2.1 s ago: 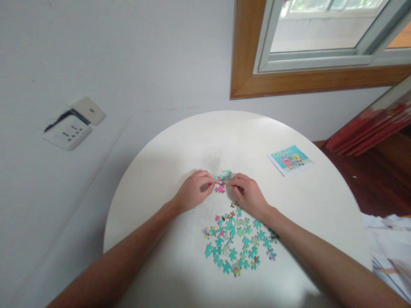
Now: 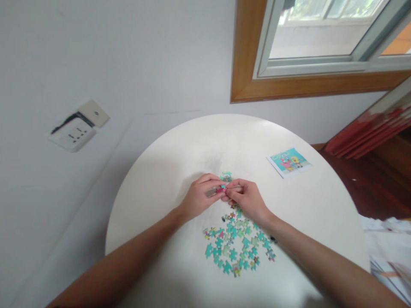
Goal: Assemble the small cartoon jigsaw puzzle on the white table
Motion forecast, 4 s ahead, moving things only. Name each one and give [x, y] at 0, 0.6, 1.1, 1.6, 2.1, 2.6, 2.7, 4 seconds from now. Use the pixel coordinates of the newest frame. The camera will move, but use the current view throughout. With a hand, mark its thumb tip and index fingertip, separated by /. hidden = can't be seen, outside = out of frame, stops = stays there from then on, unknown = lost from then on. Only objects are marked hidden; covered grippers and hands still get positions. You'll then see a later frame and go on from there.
teal puzzle piece with pink edge: [223, 187] [217, 200] [214, 199] [222, 196] [224, 187] [218, 183] stops
left hand: [224, 193]/[227, 185] [215, 185]/[216, 184] [216, 204]/[216, 202] [223, 198]/[226, 194] [222, 192]/[223, 188] [218, 187]/[217, 184] [215, 185]/[215, 183] [210, 186]/[219, 188]
right hand: [223, 190]/[227, 190] [229, 190]/[225, 192] [230, 189]/[225, 191] [222, 198]/[222, 198] [223, 191]/[225, 192] [227, 183]/[227, 188] [231, 179]/[232, 184] [249, 166]/[247, 169]

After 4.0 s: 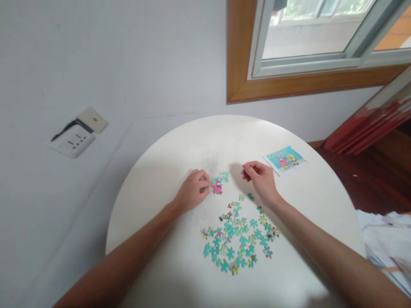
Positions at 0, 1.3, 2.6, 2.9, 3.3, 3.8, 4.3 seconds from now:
left hand: [207, 186]/[216, 188] [204, 176]/[209, 175] stops
right hand: [244, 166]/[243, 168] [248, 186]/[244, 188] [258, 189]/[256, 191] [258, 196]/[262, 198] [260, 201]/[264, 202] [260, 201]/[262, 203] [260, 200]/[261, 202]

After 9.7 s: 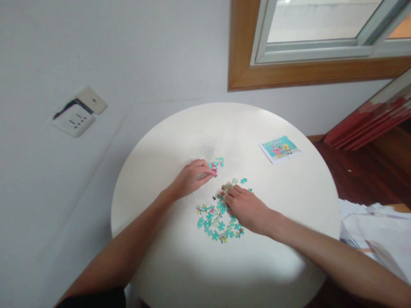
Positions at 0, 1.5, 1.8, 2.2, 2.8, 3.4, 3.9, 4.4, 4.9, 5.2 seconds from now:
pale green puzzle piece: [225, 202] [213, 160] stops
left hand: [213, 175]/[217, 175] [214, 176]/[219, 176] [214, 176]/[219, 176] [214, 175]/[219, 176] [203, 164]/[207, 160] [204, 165]/[208, 164] [205, 165]/[207, 165] stops
right hand: [231, 207]/[228, 205] [215, 159]/[214, 161] [215, 158]/[214, 160] [224, 154]/[215, 156] [231, 150]/[223, 151] [232, 148]/[226, 148] stops

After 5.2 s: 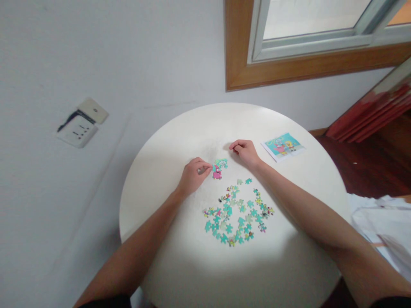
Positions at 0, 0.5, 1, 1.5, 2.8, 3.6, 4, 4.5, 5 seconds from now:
green and red patterned puzzle piece: [227, 197] [227, 197] [227, 195] [226, 194] [223, 168] stops
left hand: [211, 168]/[213, 168] [212, 169]/[214, 169] [212, 169]/[215, 170] [212, 168]/[214, 169] [217, 176]/[221, 175] stops
right hand: [236, 148]/[230, 149] [227, 195]/[227, 200] [228, 196]/[227, 199] [230, 193]/[227, 196] [225, 169]/[223, 171] [222, 171]/[219, 172] [223, 171]/[219, 172] [226, 170]/[221, 171] [228, 170]/[221, 172]

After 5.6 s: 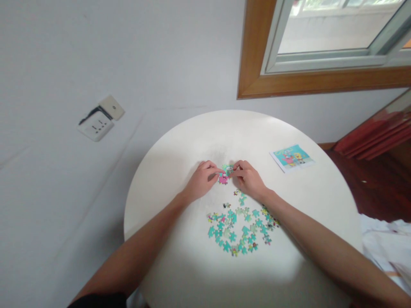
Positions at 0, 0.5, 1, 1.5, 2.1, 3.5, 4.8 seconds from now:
pink and teal puzzle piece: [223, 220] [223, 220] [223, 220] [223, 220] [222, 217] [231, 179] [230, 182]
left hand: [219, 174]/[225, 173] [214, 177]/[225, 178] [214, 171]/[222, 171] [215, 172]/[222, 173] [215, 173]/[222, 174] [216, 180]/[228, 182] [218, 180]/[228, 182]
right hand: [237, 176]/[228, 179] [236, 177]/[226, 179] [248, 166]/[239, 166] [250, 162]/[244, 162] [223, 221]/[226, 219] [233, 178]/[231, 181] [232, 184]/[232, 185]

